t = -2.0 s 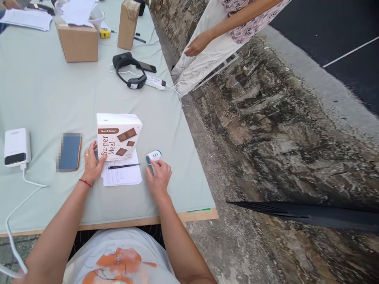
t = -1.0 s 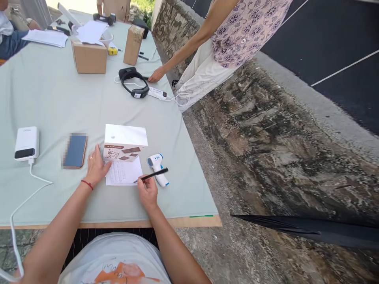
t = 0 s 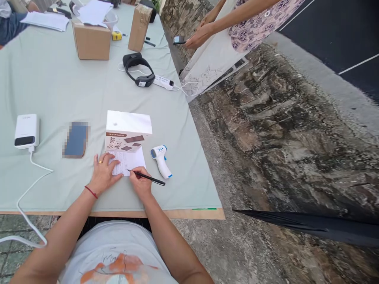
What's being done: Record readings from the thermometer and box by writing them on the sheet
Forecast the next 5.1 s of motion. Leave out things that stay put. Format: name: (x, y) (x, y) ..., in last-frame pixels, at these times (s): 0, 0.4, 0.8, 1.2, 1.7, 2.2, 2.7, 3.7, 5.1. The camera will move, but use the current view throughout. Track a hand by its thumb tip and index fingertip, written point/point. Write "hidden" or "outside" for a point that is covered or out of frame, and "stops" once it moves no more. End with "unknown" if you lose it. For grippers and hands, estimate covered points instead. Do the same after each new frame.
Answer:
white Super Meal box: (128, 132) (128, 132) (128, 132) (128, 132) (128, 132) (128, 132) (128, 132) (128, 132) (122, 125)
black pen: (147, 177) (143, 176) (143, 176) (144, 176) (143, 176) (145, 176) (145, 176) (147, 178) (123, 151)
left hand: (121, 174)/(119, 164) (121, 172)/(120, 167) (119, 172)/(119, 166) (120, 172)/(119, 166) (120, 172)/(119, 166) (120, 172)/(119, 167) (120, 172)/(119, 166) (119, 172)/(119, 166) (111, 134)/(105, 125)
right hand: (131, 172)/(131, 173) (129, 172)/(129, 173) (130, 172)/(129, 174) (130, 172)/(130, 173) (130, 173)/(130, 174) (131, 172)/(131, 174) (131, 173)/(131, 174) (135, 169)/(133, 169) (144, 167)/(152, 156)

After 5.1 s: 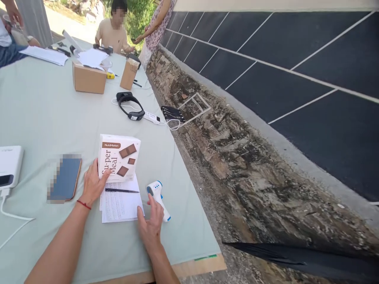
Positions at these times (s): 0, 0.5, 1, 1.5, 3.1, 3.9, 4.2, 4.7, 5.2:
white Super Meal box: (119, 159) (121, 156) (121, 155) (120, 154) (120, 154) (127, 154) (128, 154) (131, 160) (133, 160)
white and blue infrared thermometer: (158, 197) (154, 194) (130, 181) (128, 181) (150, 187) (161, 197) stops
black pen: (122, 190) (122, 190) (122, 190) (122, 190) (122, 190) (126, 188) (149, 193) (152, 228) (151, 230)
left hand: (108, 168)/(101, 157) (108, 168)/(103, 160) (108, 167)/(102, 159) (109, 167)/(103, 159) (112, 168)/(104, 154) (115, 173)/(105, 153) (115, 175)/(106, 153) (115, 183)/(108, 154) (118, 194)/(106, 157)
right hand: (142, 206)/(150, 193) (148, 196)/(149, 195) (129, 180)/(124, 181) (127, 179)/(123, 181) (144, 194)/(144, 194) (136, 194)/(134, 192) (144, 206)/(143, 207) (132, 220)/(132, 220) (132, 221)/(132, 224)

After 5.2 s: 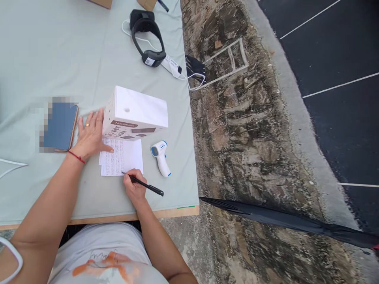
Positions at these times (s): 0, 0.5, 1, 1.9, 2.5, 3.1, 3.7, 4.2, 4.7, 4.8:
white Super Meal box: (135, 115) (135, 115) (135, 115) (135, 115) (135, 115) (135, 115) (135, 113) (127, 107) stops
white and blue infrared thermometer: (161, 158) (161, 158) (161, 158) (161, 158) (161, 158) (161, 158) (161, 158) (157, 152) (139, 143) (135, 142)
black pen: (143, 184) (142, 183) (142, 184) (143, 184) (144, 184) (142, 190) (121, 153) (117, 149) stops
left hand: (114, 151)/(102, 108) (112, 159)/(102, 113) (112, 159)/(103, 113) (113, 159)/(103, 113) (113, 158)/(102, 113) (114, 152)/(102, 112) (116, 134)/(106, 108) (109, 122)/(104, 112) stops
right hand: (126, 175)/(126, 179) (126, 176)/(126, 179) (127, 175)/(127, 178) (127, 175)/(128, 178) (129, 174)/(130, 178) (137, 172)/(136, 168) (140, 157)/(141, 150) (152, 157)/(157, 156) (139, 148)/(132, 150) (135, 146)/(130, 149)

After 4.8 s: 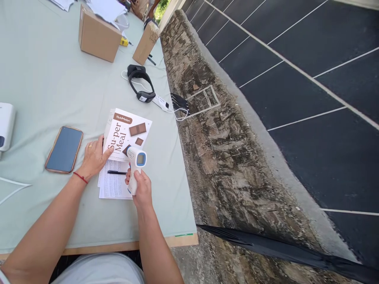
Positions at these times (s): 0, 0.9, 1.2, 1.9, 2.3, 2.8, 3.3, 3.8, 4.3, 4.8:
white Super Meal box: (127, 136) (127, 135) (127, 135) (127, 135) (127, 135) (132, 139) stops
white and blue infrared thermometer: (135, 166) (133, 165) (133, 165) (137, 168) (145, 171) (155, 180) (157, 184) stops
black pen: (120, 173) (120, 173) (120, 173) (120, 173) (120, 173) (120, 173) (120, 173) (128, 185) (154, 205) (148, 203)
left hand: (112, 147)/(106, 138) (112, 147)/(107, 138) (113, 147)/(107, 138) (115, 149)/(107, 138) (117, 151)/(107, 137) (119, 156)/(108, 132) (112, 159)/(106, 134) (112, 172)/(105, 137) (111, 177)/(106, 138) unknown
right hand: (134, 170)/(129, 172) (131, 168)/(125, 165) (131, 168)/(125, 165) (131, 174)/(129, 173) (139, 178)/(136, 174) (151, 184)/(158, 180) (134, 177)/(133, 169) (138, 190)/(136, 192) (134, 192)/(134, 193) (128, 195)/(128, 198)

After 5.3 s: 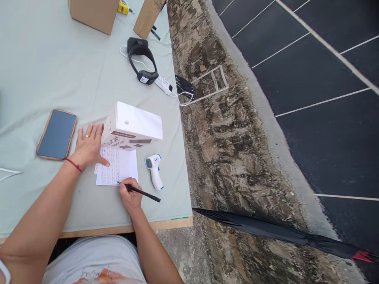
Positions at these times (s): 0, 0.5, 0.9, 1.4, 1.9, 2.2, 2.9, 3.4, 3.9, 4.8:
white Super Meal box: (131, 126) (131, 126) (131, 126) (131, 126) (131, 126) (131, 126) (131, 126) (131, 126) (131, 126) (121, 116)
black pen: (140, 191) (137, 193) (138, 193) (139, 193) (139, 193) (138, 193) (138, 193) (138, 193) (143, 195) (113, 154)
right hand: (122, 184)/(122, 188) (121, 185)/(121, 189) (122, 185)/(122, 189) (122, 185)/(122, 189) (122, 185)/(122, 189) (123, 185)/(123, 189) (123, 185)/(123, 188) (123, 185)/(123, 189) (127, 183)/(126, 186) (146, 170)/(155, 165)

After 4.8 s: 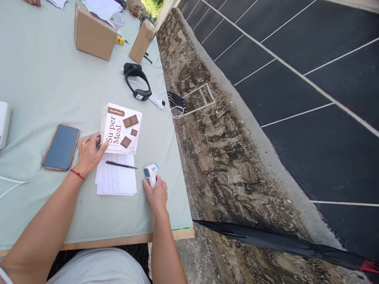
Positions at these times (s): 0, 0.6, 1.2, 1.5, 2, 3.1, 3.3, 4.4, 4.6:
white Super Meal box: (121, 129) (123, 131) (123, 133) (124, 133) (123, 133) (123, 132) (129, 135) (130, 145) (131, 145)
white and blue infrared thermometer: (152, 176) (133, 161) (130, 161) (130, 161) (129, 162) (150, 170) (150, 172) (152, 176) (152, 176)
black pen: (121, 165) (121, 165) (121, 165) (121, 165) (121, 165) (121, 165) (121, 165) (135, 184) (155, 197)
left hand: (107, 143)/(102, 136) (106, 145)/(104, 138) (107, 146)/(106, 139) (107, 146)/(106, 140) (107, 146)/(106, 140) (107, 146)/(103, 135) (109, 149)/(103, 133) (109, 168)/(100, 137) (108, 183)/(100, 141)
right hand: (145, 180)/(154, 175) (132, 164)/(127, 169) (128, 162)/(122, 162) (129, 162)/(123, 161) (127, 162)/(122, 162) (144, 174)/(142, 174) (145, 176)/(153, 172) (139, 193)/(137, 193) (135, 192)/(136, 193)

